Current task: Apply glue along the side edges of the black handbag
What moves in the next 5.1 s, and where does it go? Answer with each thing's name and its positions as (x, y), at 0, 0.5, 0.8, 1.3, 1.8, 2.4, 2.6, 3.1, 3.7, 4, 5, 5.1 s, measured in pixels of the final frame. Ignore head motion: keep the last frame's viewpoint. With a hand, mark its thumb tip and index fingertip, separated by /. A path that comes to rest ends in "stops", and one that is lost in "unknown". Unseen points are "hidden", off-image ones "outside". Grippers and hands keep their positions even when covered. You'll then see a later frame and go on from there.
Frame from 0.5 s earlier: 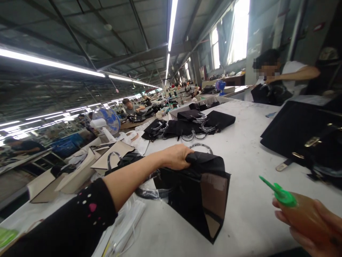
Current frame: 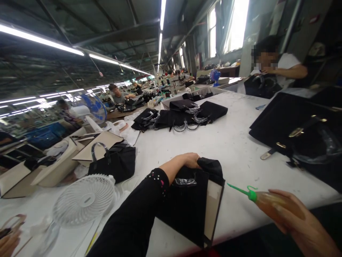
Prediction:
black handbag with beige side panel: (191, 198) (192, 202) (193, 204) (193, 204) (193, 204) (193, 205) (194, 205) (193, 204) (188, 207) (187, 209) stops
amber glue bottle with green nozzle: (273, 204) (258, 197) (258, 199) (255, 196) (256, 201) (256, 200) (258, 209) (261, 220) (258, 230) (256, 227) (251, 229) (251, 240)
right hand: (273, 202)/(270, 193) (255, 200)/(259, 190) (258, 203)/(258, 192) (254, 202)/(254, 190) (252, 203)/(252, 191) (252, 204)/(253, 193) (255, 213)/(253, 199) (258, 226)/(253, 209) (258, 238)/(251, 218) (256, 236)/(250, 217) (252, 241)/(245, 222) (252, 245)/(244, 225)

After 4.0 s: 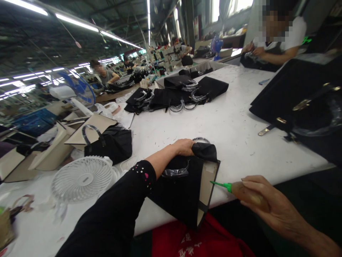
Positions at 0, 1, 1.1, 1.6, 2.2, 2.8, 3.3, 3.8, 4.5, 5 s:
black handbag with beige side panel: (184, 183) (182, 182) (182, 183) (182, 183) (183, 184) (181, 160) (178, 168) (179, 170) stops
amber glue bottle with green nozzle: (247, 194) (242, 196) (241, 204) (242, 202) (242, 207) (238, 183) (237, 175) (237, 176) (239, 182) (235, 193)
left hand: (196, 158)/(196, 153) (188, 152)/(187, 149) (188, 151)/(187, 149) (187, 151)/(186, 149) (186, 152)/(187, 148) (180, 138)/(181, 133) (173, 153)/(177, 150) stops
right hand: (246, 201)/(242, 186) (241, 205)/(237, 191) (241, 208)/(236, 193) (242, 209)/(238, 194) (241, 210)/(237, 196) (237, 189)/(236, 178) (234, 179)/(236, 169) (233, 178)/(236, 169) (235, 187)/(234, 175) (234, 196)/(231, 183)

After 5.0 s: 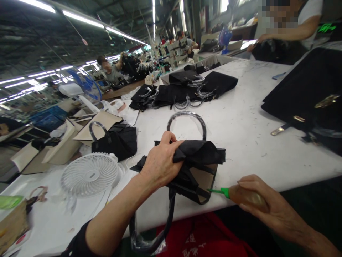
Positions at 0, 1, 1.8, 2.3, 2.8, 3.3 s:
black handbag with beige side panel: (184, 171) (182, 173) (183, 194) (183, 197) stops
amber glue bottle with green nozzle: (245, 196) (251, 199) (247, 200) (246, 205) (251, 205) (249, 208)
left hand: (182, 153)/(185, 151) (175, 158)/(179, 155) (170, 182)/(173, 180) (169, 185)/(173, 183) (168, 188)/(175, 183) (167, 191)/(175, 184)
right hand: (243, 199)/(240, 186) (246, 205)/(244, 191) (245, 206)/(244, 193) (244, 207)/(243, 193) (246, 204)/(245, 192) (248, 215)/(246, 197)

